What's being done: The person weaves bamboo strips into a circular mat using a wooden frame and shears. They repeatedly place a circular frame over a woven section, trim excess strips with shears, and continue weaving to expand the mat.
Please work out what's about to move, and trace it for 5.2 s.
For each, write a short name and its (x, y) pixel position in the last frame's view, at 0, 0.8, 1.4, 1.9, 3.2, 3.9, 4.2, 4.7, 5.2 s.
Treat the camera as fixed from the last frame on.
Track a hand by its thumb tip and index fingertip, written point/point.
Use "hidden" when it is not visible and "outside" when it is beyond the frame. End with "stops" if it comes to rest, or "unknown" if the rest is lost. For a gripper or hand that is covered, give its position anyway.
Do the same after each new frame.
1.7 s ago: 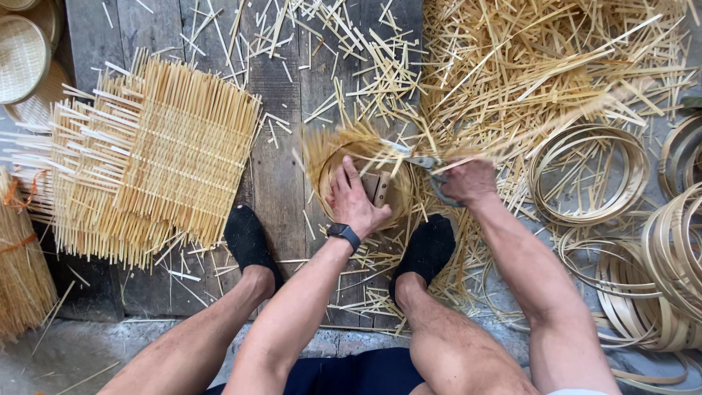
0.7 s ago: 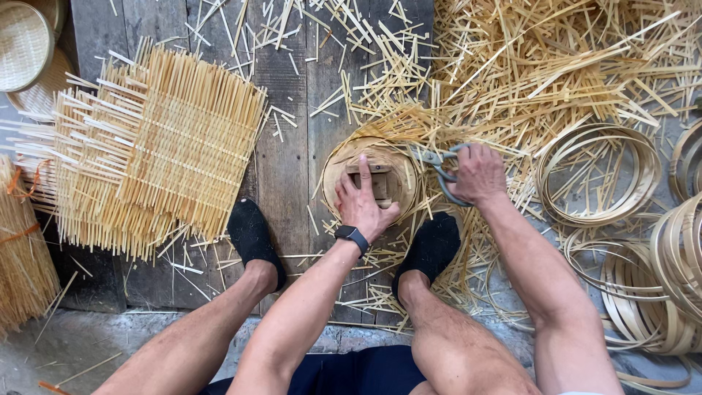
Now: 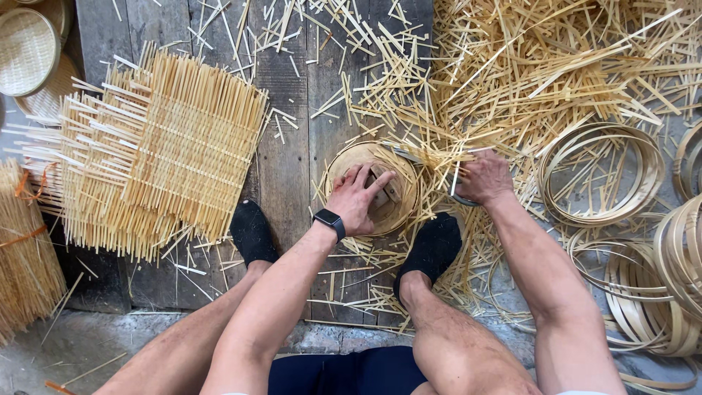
metal shears: (433, 166) (505, 132) stops
round wooden mold with block handle: (373, 189) (375, 196) (375, 200) (378, 194) (412, 196) (409, 193) (371, 168) (365, 162) hidden
round woven bamboo tray: (373, 189) (375, 194) (375, 198) (379, 196) (339, 177) hidden hidden hidden hidden
woven bamboo mat: (197, 145) (197, 145) (197, 145) (197, 145) (197, 145) (197, 145) (197, 145) (181, 132) (375, 163)
left hand: (369, 225)/(393, 171) (373, 150)/(364, 141) (345, 148)/(340, 143) (339, 184)/(334, 182) (291, 158)/(300, 157) (383, 175)/(384, 192) (325, 158)/(324, 148) (228, 182)/(204, 161) (337, 221)/(361, 202)
right hand: (453, 179)/(467, 165) (467, 168)/(485, 157) (416, 189)/(428, 187) (421, 189)/(423, 185) (437, 200)/(419, 185) (437, 199)/(411, 184) (410, 175)/(395, 170) (451, 168)/(461, 156) (455, 165)/(432, 157)

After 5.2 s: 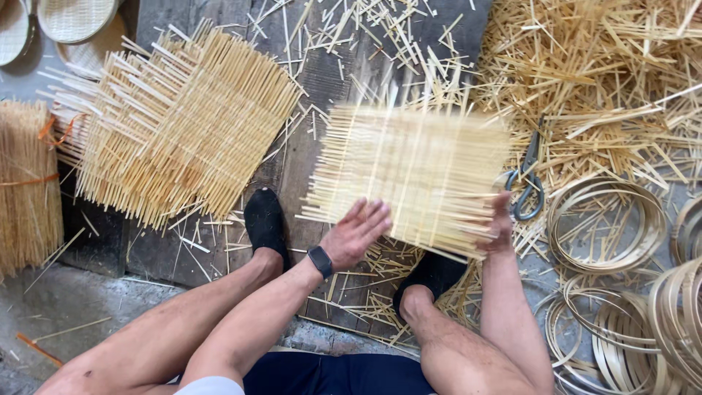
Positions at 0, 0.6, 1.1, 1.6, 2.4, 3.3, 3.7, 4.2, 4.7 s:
woven bamboo mat: (408, 176) (404, 171) (398, 163) (400, 164) (400, 164) (400, 164) (400, 164) (400, 164) (405, 160)
thin bamboo hoop: hidden hidden (618, 220) (609, 184) (421, 192) (394, 170) (393, 168) (397, 165) (404, 168)
left hand: (360, 225)/(388, 211) (373, 224)/(406, 182) (375, 220)/(407, 179) (421, 204)/(422, 146) (343, 123)/(350, 145) (344, 158)/(343, 151) (343, 160)/(340, 154) (344, 155)/(342, 152) (405, 122)/(406, 107)
right hand: (485, 191)/(462, 180) (460, 194)/(457, 184) (565, 238)/(566, 237) (633, 235)/(630, 220) (524, 166)/(509, 146) (445, 177)/(452, 168) (444, 177)/(448, 169) (445, 173)/(451, 169) (369, 213)/(384, 161)

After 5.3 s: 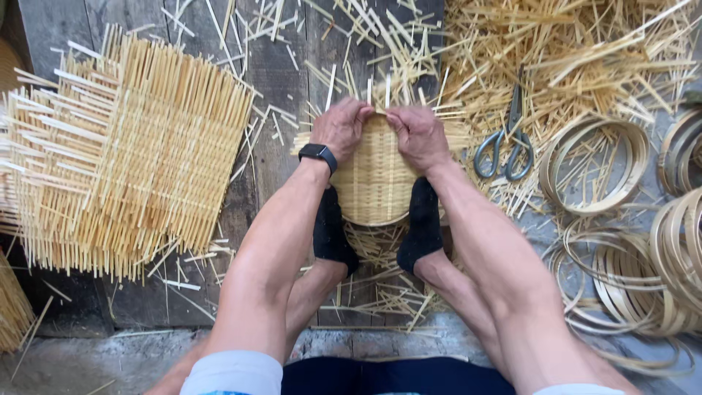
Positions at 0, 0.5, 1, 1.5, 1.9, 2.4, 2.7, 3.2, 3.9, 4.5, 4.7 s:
metal shears: (510, 132) (510, 132) (510, 132) (510, 132) (489, 148) (484, 209) (444, 193) (435, 175) (434, 177) (437, 176) (434, 171)
round wooden mold with block handle: hidden hidden hidden (380, 144) (355, 185) (362, 177) (366, 184) (375, 188) (379, 193) (379, 199) (378, 200)
woven bamboo mat: (375, 165) (371, 162) (374, 170) (382, 158) (359, 189) (363, 183) (368, 187) (376, 193) stops
thin bamboo hoop: (375, 169) (369, 163) (373, 171) (364, 178) (356, 185) (361, 176) (364, 183) (375, 186) (377, 193) stops
left hand: (372, 110)/(368, 109) (369, 103)/(357, 117) (358, 95)/(353, 121) (369, 193)/(373, 190) (344, 204)/(314, 177) (377, 204)/(341, 144) (383, 208)/(352, 154) (378, 216)/(376, 157) (393, 223)/(364, 165) (366, 228)/(389, 170) (362, 230)/(393, 173)
right hand: (387, 119)/(386, 108) (400, 111)/(404, 134) (422, 116)/(417, 139) (548, 187)/(553, 196) (472, 184)/(498, 173) (466, 221)/(476, 226) (435, 209)/(458, 191) (449, 188)/(471, 180) (447, 188)/(465, 178) (457, 181)/(466, 175) (452, 189)/(467, 171)

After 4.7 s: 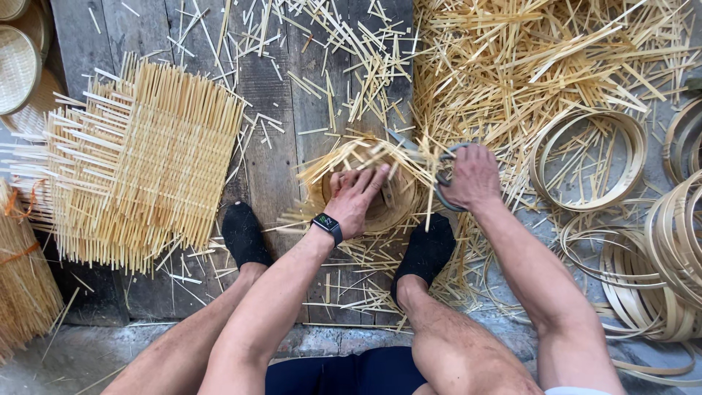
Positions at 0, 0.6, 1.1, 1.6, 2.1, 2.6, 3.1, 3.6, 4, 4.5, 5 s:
metal shears: (433, 162) (425, 160) (436, 164) (431, 163) (422, 164) (410, 158) (416, 162) (509, 118) (497, 125) stops
left hand: (358, 220)/(382, 164) (383, 211)/(343, 156) (364, 227)/(372, 162) (381, 210)/(349, 154) (394, 188)/(351, 153) (387, 215)/(378, 168) (380, 229)/(392, 187) (362, 156)/(346, 142) (376, 155)/(372, 150) (336, 189)/(333, 183) (341, 209)/(342, 208)
right hand: (453, 180)/(466, 161) (453, 159)/(462, 163) (451, 170)/(462, 165) (445, 179)/(462, 174) (439, 173)/(458, 162) (436, 174)/(439, 157) (449, 171)/(461, 174) (495, 147)/(505, 144) (409, 188)/(412, 188) (414, 200)/(419, 196) (406, 207)/(405, 205)

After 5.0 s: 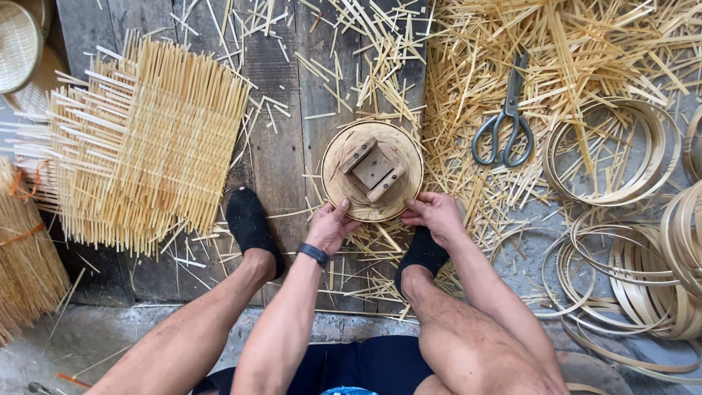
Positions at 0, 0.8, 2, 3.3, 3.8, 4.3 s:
round wooden mold with block handle: (372, 170) (398, 175) (443, 188) (359, 155) (360, 155) hidden
woven bamboo mat: (372, 171) (392, 160) (331, 181) hidden hidden hidden
woven bamboo mat: (181, 136) (181, 136) (181, 136) (168, 138) (55, 103) (353, 165)
thin bamboo hoop: (372, 171) (392, 160) (331, 181) hidden hidden hidden
left hand: (344, 200)/(346, 199) (374, 184)/(372, 160) (291, 190)/(296, 194) (230, 169)/(195, 149) (96, 162)/(79, 142) (354, 230)/(366, 212)
right hand: (410, 199)/(409, 197) (409, 183)/(391, 177) (481, 207)/(460, 174) (391, 183)/(382, 181) (421, 167)/(412, 164) (425, 167)/(427, 151)

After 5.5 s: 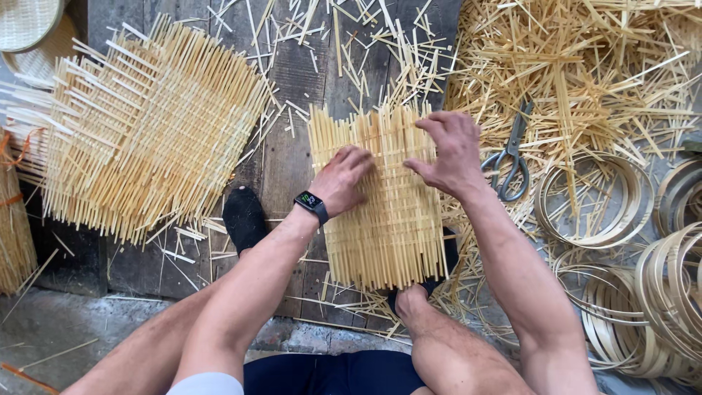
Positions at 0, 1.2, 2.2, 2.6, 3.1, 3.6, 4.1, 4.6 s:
woven bamboo mat: (378, 195) (380, 192) (381, 167) (380, 169) (380, 167) (382, 160) (381, 155) (382, 151)
thin bamboo hoop: hidden hidden (600, 198) (600, 198) (600, 198) (600, 198) (601, 193) (648, 188)
left hand: (359, 195)/(372, 157) (365, 193)/(354, 142) (359, 192)/(313, 164) (359, 192)/(317, 167) (359, 191)/(317, 164) (370, 200)/(379, 161) (365, 212)/(386, 167) (372, 210)/(386, 162)
right hand: (405, 166)/(417, 123) (443, 129)/(434, 135) (433, 187)/(476, 163) (410, 189)/(442, 170) (399, 197)/(426, 174) (400, 191)/(429, 166) (559, 233)/(567, 226) (626, 212)/(626, 210)

